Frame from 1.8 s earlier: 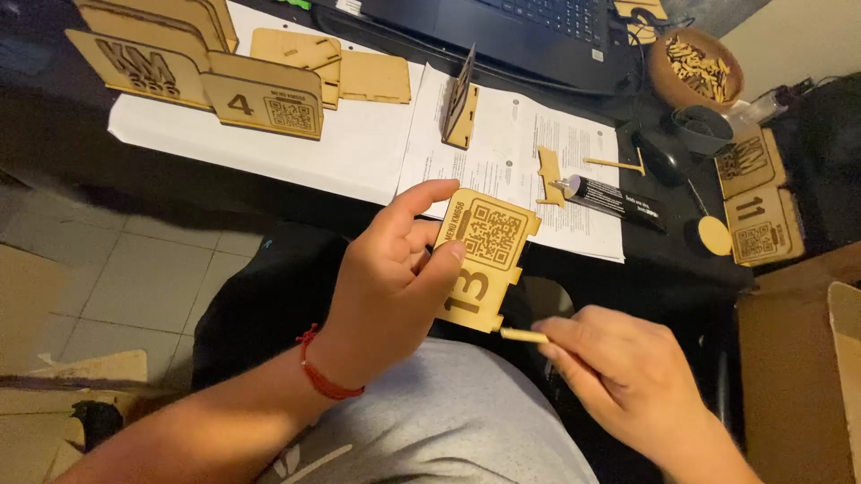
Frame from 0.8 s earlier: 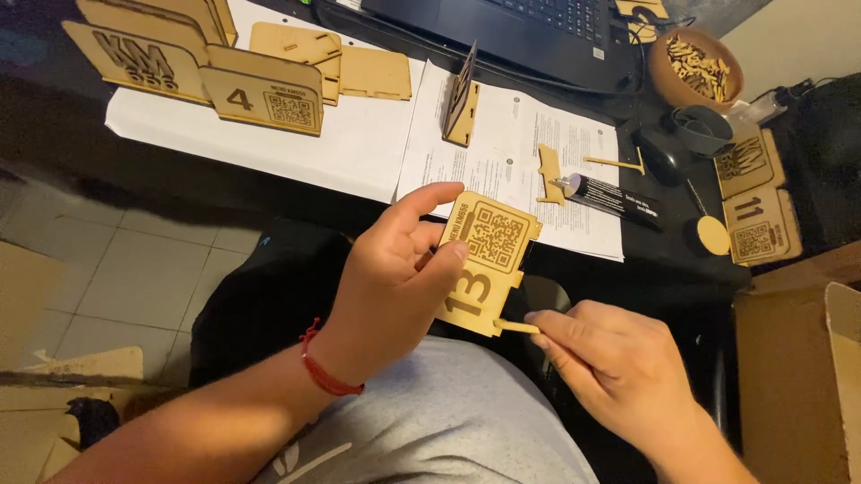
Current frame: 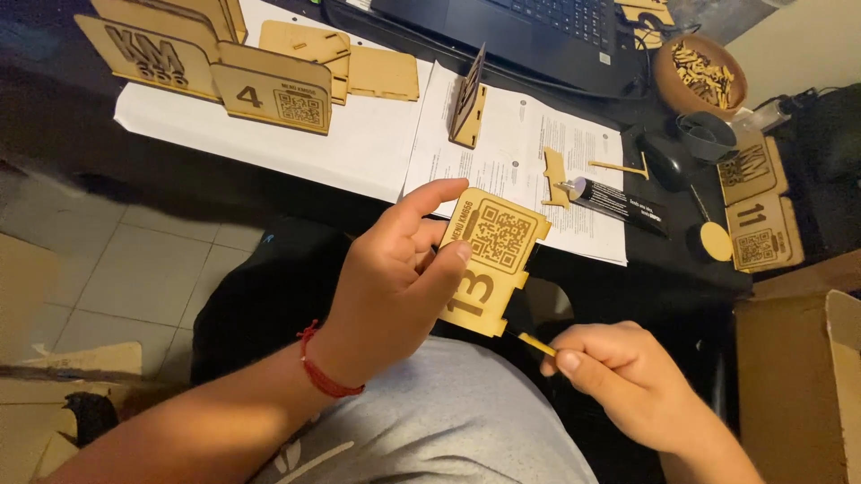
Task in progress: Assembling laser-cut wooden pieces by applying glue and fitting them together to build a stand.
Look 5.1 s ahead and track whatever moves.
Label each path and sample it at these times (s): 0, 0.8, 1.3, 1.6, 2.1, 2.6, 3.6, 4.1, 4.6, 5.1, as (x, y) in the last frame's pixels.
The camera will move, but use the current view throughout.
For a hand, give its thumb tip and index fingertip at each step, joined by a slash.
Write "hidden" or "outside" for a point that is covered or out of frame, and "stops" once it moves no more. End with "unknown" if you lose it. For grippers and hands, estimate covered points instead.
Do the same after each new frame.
wooden panel with number 13 and QR code: (487, 261) (484, 264) (480, 265) (482, 265) (473, 273) (477, 286) (452, 266) (454, 276) stops
thin wooden glue stick: (540, 346) (527, 339) (515, 341) (523, 339) (567, 334) (495, 330) (588, 218) (568, 201) (569, 197) (609, 177)
left hand: (460, 247)/(464, 189) (460, 246)/(464, 194) (459, 250)/(466, 197) (456, 247)/(462, 195) (459, 255)/(494, 254) (462, 258)/(499, 246) (438, 243)/(473, 234) (441, 246)/(478, 235) (438, 248)/(474, 238) (442, 252)/(477, 245)
right hand: (559, 356)/(546, 380) (548, 349)/(538, 327) (531, 351)/(522, 332) (545, 349)/(533, 329) (563, 345)/(557, 330) (510, 347)/(498, 322) (603, 242)/(590, 228) (576, 220)/(570, 198) (585, 216)/(567, 207) (607, 200)/(599, 211)

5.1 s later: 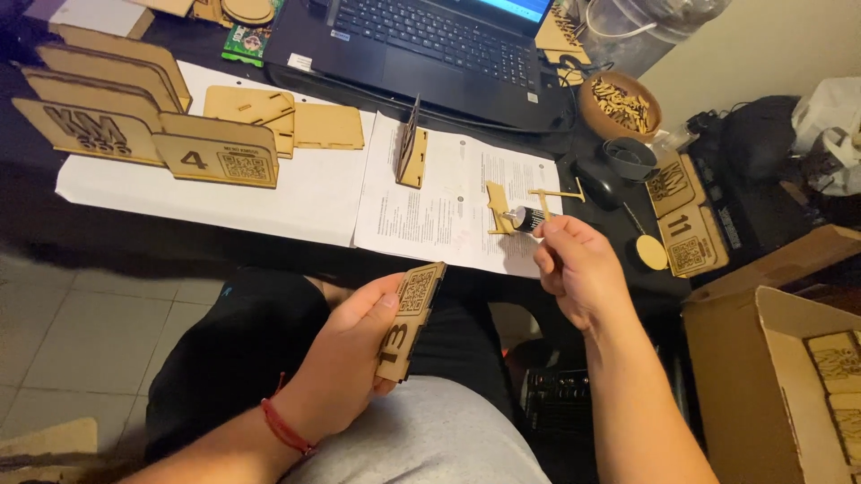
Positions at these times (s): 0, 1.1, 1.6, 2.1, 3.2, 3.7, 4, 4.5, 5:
wooden panel with number 13 and QR code: (408, 320) (417, 324) (416, 326) (417, 333) (419, 347) stops
thin wooden glue stick: (545, 207) (448, 349) (439, 364) (439, 391) (473, 333) (469, 356) (485, 336) stops
left hand: (394, 293)/(429, 281) (394, 298)/(431, 282) (393, 298)/(430, 282) (394, 303)/(431, 283) (399, 308)/(438, 286) (400, 311)/(434, 288) (401, 311)/(438, 291) stops
right hand: (546, 227)/(540, 238) (466, 366)/(450, 366) (456, 379)/(445, 368) (453, 400)/(440, 424) (497, 346)/(485, 331) (493, 367)/(479, 346) (505, 353)/(493, 343) (492, 347)/(480, 331) (496, 349)/(481, 346)

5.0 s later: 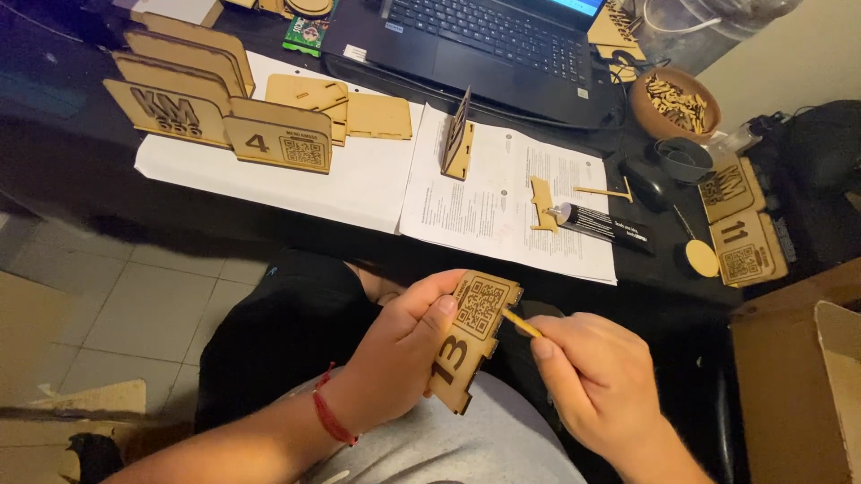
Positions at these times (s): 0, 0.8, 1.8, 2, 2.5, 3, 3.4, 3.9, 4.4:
wooden panel with number 13 and QR code: (468, 337) (466, 335) (471, 341) (468, 338) (468, 342) (466, 343) (458, 279) (449, 238) (432, 198)
thin wooden glue stick: (525, 325) (547, 309) (517, 350) (528, 318) (531, 315) (560, 295) (597, 280) (593, 194) hidden
left hand: (453, 298)/(488, 284) (447, 296)/(480, 281) (455, 300)/(486, 283) (453, 297)/(491, 288) (453, 300)/(491, 288) (457, 300)/(490, 288) (429, 252)/(433, 260) (418, 222)/(426, 212) (399, 187)/(402, 169)
right hand: (542, 342)/(525, 339) (565, 331)/(552, 321) (541, 360)/(522, 366) (550, 330)/(537, 336) (551, 326)/(535, 324) (578, 304)/(574, 293) (609, 292)/(592, 274) (615, 194)/(605, 192) (580, 174)/(567, 165)

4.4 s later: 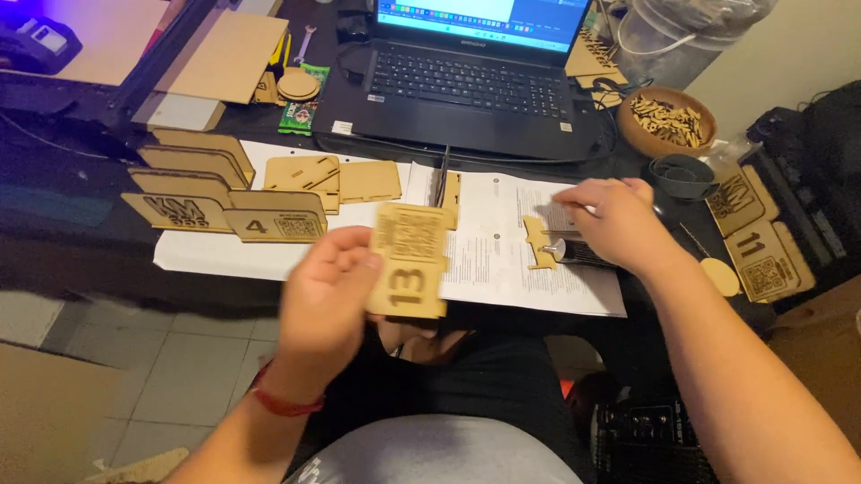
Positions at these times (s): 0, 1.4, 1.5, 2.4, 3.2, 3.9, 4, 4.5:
wooden panel with number 13 and QR code: (409, 261) (427, 245) (423, 245) (396, 249) (447, 219) (553, 154) (558, 160) (569, 190)
wooden KM panel on slotted base: (448, 186) (441, 177) (446, 187) (459, 252) (460, 251) (461, 250) (461, 250) (468, 244)
left hand: (374, 256)/(379, 237) (399, 244)/(413, 239) (395, 246)/(409, 240) (359, 247)/(365, 235) (434, 247)/(424, 220) (489, 282)/(487, 236) (495, 279)/(490, 243) (448, 241)/(445, 224)
right hand: (568, 207)/(554, 200) (443, 174)/(447, 186) (445, 172)/(453, 190) (465, 245)/(480, 251) (455, 307)/(450, 273) (584, 185)/(596, 160) (586, 193)/(598, 168) (592, 217)/(602, 203)

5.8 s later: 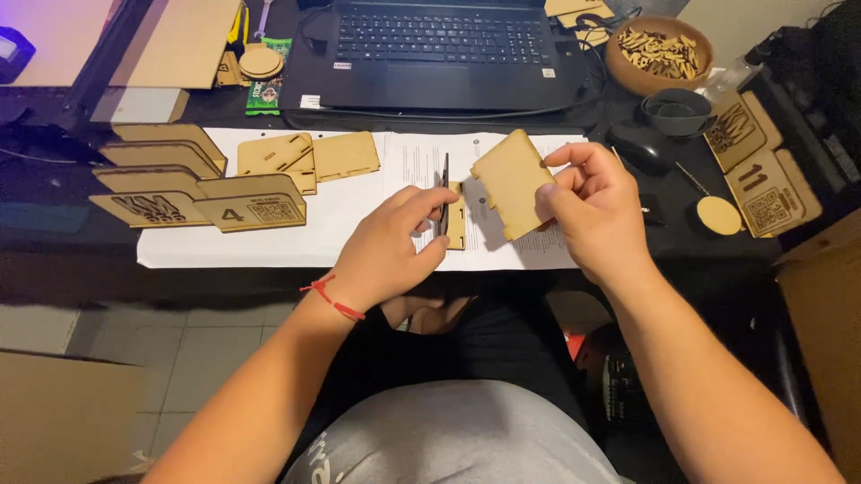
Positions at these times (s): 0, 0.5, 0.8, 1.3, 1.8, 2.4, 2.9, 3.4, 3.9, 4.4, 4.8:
wooden panel with number 13 and QR code: (514, 184) (535, 180) (538, 192) (564, 177) (571, 209) (561, 155) (537, 158) (510, 179) (498, 168) (566, 170) (607, 184)
wooden KM panel on slotted base: (451, 210) (452, 207) (452, 207) (452, 207) (452, 207) (453, 203) (448, 178) (433, 149) (444, 171) (460, 186) (451, 179)
left hand: (440, 243)/(452, 200) (423, 215)/(435, 192) (426, 236)/(440, 223) (416, 217)/(426, 198) (410, 210)/(458, 153) (423, 173)/(445, 169) (458, 216)/(449, 151) (425, 158)/(431, 131) (463, 160)/(464, 162) (412, 203)/(416, 225) (426, 171)/(427, 180)
right hand: (545, 193)/(547, 161) (574, 197)/(600, 137) (577, 205)/(590, 146) (591, 202)/(580, 187) (584, 223)/(571, 205) (589, 177)/(598, 158) (565, 167)/(586, 147) (570, 183)/(528, 168) (518, 168)/(498, 134) (602, 155)/(600, 150) (650, 172)/(640, 162)

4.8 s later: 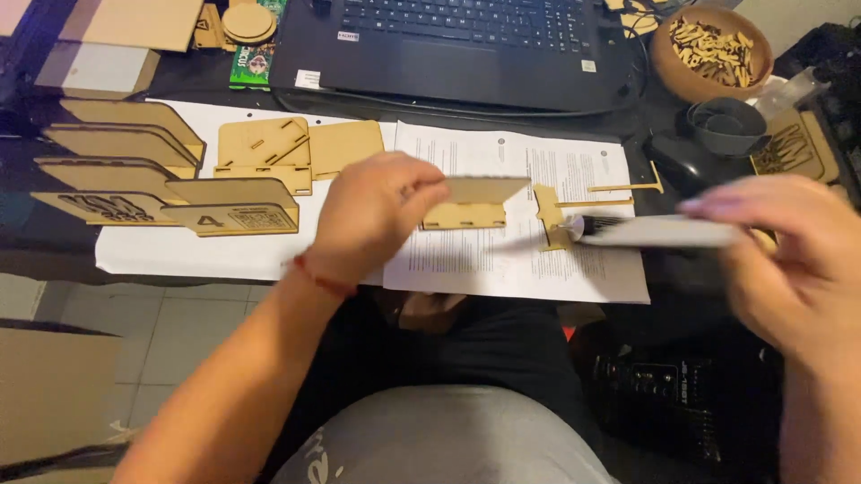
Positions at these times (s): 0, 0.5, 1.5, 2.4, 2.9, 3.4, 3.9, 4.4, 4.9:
wooden panel with number 13 and QR code: (659, 233) (476, 210) (472, 210) (478, 212) (481, 213) (483, 213) (481, 213) (473, 195) (463, 185)
wooden KM panel on slotted base: (471, 200) (471, 187) stops
left hand: (443, 189)/(442, 196) (443, 219)/(458, 184) (442, 207)/(454, 198) (434, 212)/(444, 207) (421, 210)/(437, 221) (441, 224)/(445, 215) (442, 217)/(440, 216) (447, 186)/(422, 199) (446, 165)/(453, 152)
right hand: (716, 229)/(705, 214) (516, 211)/(494, 192) (505, 207)/(501, 199) (506, 210)/(516, 216) (508, 216)/(499, 210) (512, 215)/(496, 206) (503, 215)/(491, 206) (475, 265)/(495, 164) (470, 241)/(479, 169)

